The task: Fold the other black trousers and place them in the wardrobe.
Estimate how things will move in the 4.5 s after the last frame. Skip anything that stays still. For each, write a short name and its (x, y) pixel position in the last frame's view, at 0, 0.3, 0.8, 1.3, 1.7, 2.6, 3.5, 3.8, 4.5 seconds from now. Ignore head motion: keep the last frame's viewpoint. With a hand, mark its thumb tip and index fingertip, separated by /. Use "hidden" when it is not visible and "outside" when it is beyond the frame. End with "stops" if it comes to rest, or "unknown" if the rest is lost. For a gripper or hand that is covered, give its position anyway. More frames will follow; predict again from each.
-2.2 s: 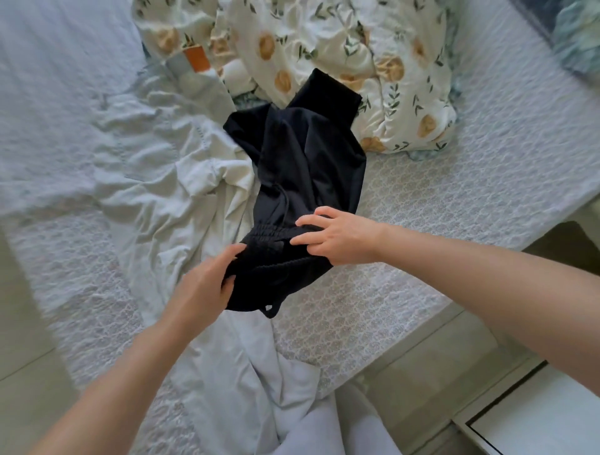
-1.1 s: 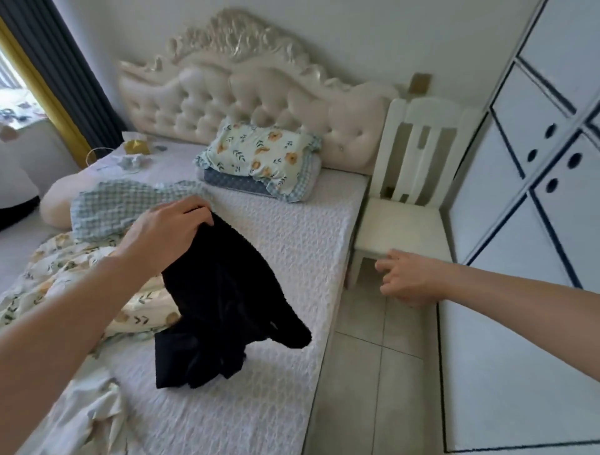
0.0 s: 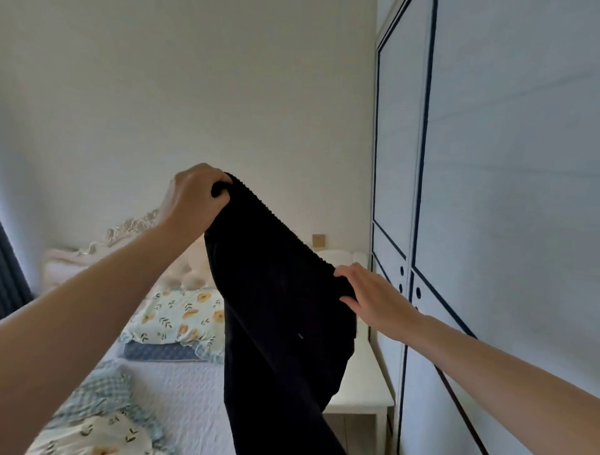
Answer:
black drawstring trousers: (279, 361) (296, 331) (309, 273) (334, 234) (327, 211) (304, 234) (306, 211) (299, 211) (289, 200)
left hand: (220, 188)/(229, 178) (216, 168)/(225, 163) (215, 154)/(217, 145) (225, 114)/(221, 108) (240, 107)/(226, 92) (256, 189)/(255, 193) (297, 160)/(298, 164) (296, 158)/(295, 164) (275, 148)/(282, 144)
right hand: (340, 298)/(334, 274) (366, 258)/(370, 250) (408, 128)/(415, 120) (432, 111)/(431, 111) (421, 103)/(419, 85) (350, 176)/(348, 178) (301, 160)/(308, 158) (304, 152)/(295, 160) (309, 170)/(306, 177)

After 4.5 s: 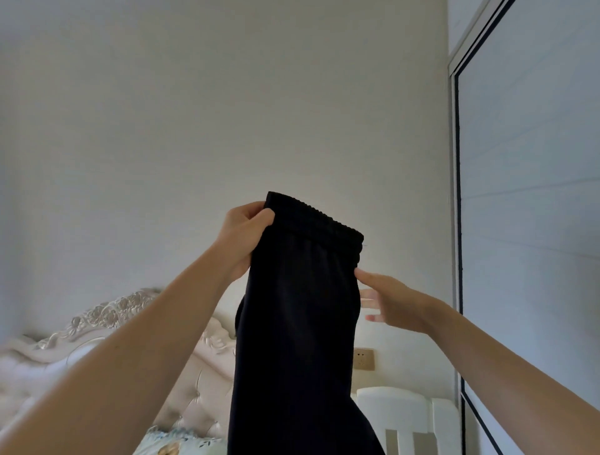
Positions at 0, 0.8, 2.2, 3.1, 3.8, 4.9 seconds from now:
black drawstring trousers: (298, 352) (311, 346) outside outside outside outside
left hand: (271, 223)/(288, 216) (225, 187)/(231, 172) outside (113, 438)/(113, 433) outside outside
right hand: (351, 271)/(343, 279) (338, 195)/(338, 215) outside (181, 409)/(187, 421) (186, 431)/(191, 439) outside

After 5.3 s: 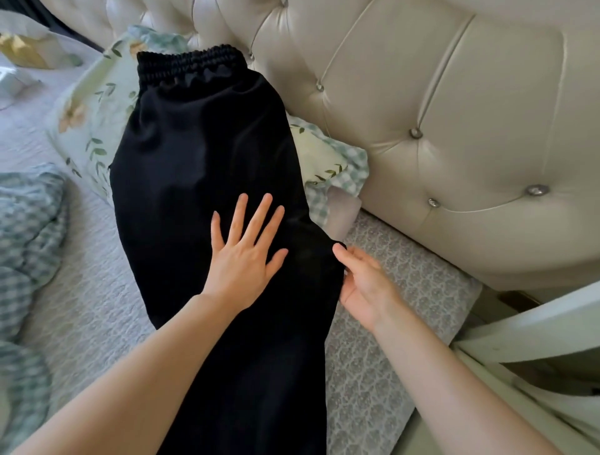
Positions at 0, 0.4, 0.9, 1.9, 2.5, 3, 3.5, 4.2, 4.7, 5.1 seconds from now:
black drawstring trousers: (258, 314) (250, 332) (238, 345) (230, 388) (197, 365) (228, 300) (226, 314) (200, 422) outside outside
left hand: (283, 249)/(275, 208) (236, 281)/(243, 231) outside outside outside outside/(152, 453) outside outside outside outside
right hand: (331, 248)/(322, 247) (335, 289)/(335, 286) outside/(312, 448) outside outside (321, 454)/(320, 444) outside outside outside outside

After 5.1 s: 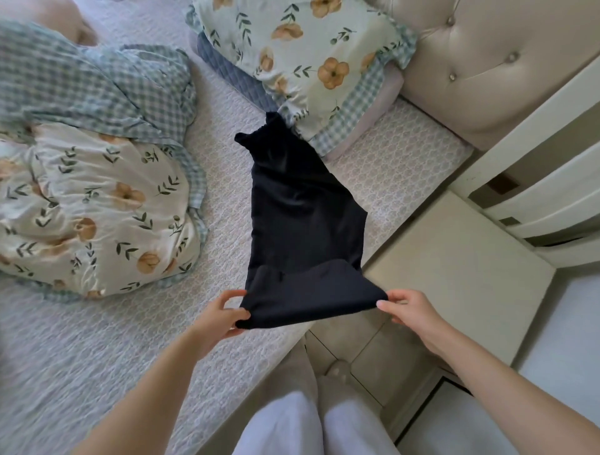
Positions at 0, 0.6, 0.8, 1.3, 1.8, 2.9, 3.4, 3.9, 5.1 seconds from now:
black drawstring trousers: (305, 235) (301, 202) (300, 202) (293, 239) (286, 247) (291, 238) (297, 247) (297, 237) (288, 242)
left hand: (249, 315)/(249, 296) (257, 200)/(256, 206) (268, 237)/(262, 238) (253, 295)/(252, 294) (244, 262)/(240, 262) (255, 172)/(246, 163) (316, 234)/(308, 212) (300, 262)/(293, 256) (272, 242)/(261, 231)
right hand: (377, 304)/(377, 299) (352, 188)/(355, 188) (340, 230)/(346, 230) (336, 290)/(336, 292) (339, 270)/(340, 268) (324, 170)/(323, 176) (349, 243)/(347, 253) (343, 260)/(348, 262) (325, 247)/(322, 268)

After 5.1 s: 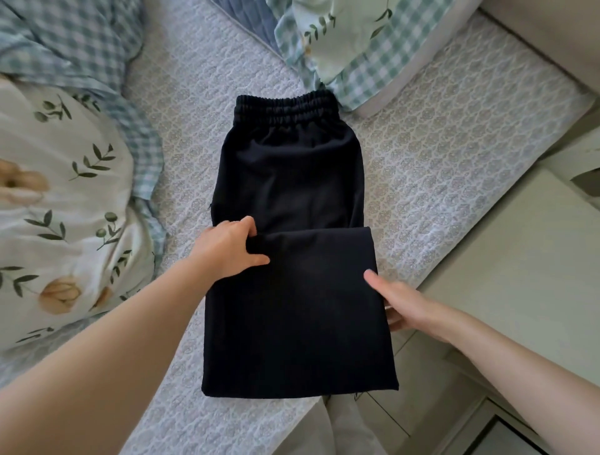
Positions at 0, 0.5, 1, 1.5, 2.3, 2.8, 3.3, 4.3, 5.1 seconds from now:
black drawstring trousers: (295, 258) (294, 255) (293, 251) (292, 246) (297, 243) (285, 223) (280, 232) (284, 256) (349, 298)
left hand: (269, 256)/(252, 237) (215, 260)/(240, 232) (218, 290)/(259, 265) (209, 287)/(259, 267) (222, 266)/(233, 267) (229, 278)/(240, 274) (227, 284)/(229, 284) (221, 257)/(229, 262) (256, 276)/(255, 272)
right hand: (361, 272)/(352, 301) (377, 264)/(373, 245) (366, 263)/(325, 275) (351, 264)/(319, 271) (351, 236)/(353, 248) (355, 226)/(351, 222) (353, 236)/(348, 235) (348, 221)/(363, 218) (444, 260)/(435, 269)

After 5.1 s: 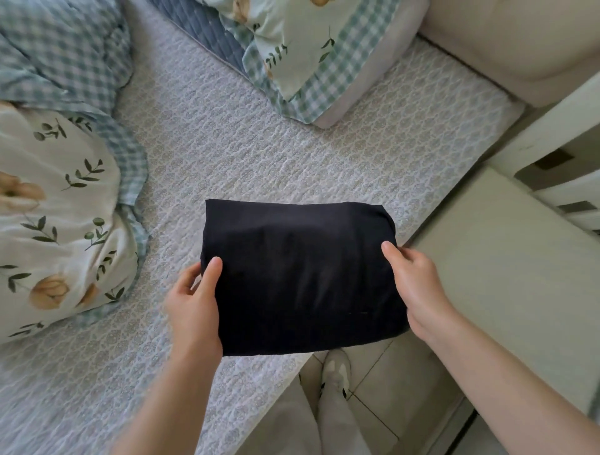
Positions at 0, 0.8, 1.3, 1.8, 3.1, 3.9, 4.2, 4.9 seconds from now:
black drawstring trousers: (302, 277) (494, 430) outside hidden hidden hidden hidden hidden
left hand: (218, 258)/(218, 257) (384, 314)/(395, 289) outside unknown
right hand: (382, 241)/(382, 252) outside unknown

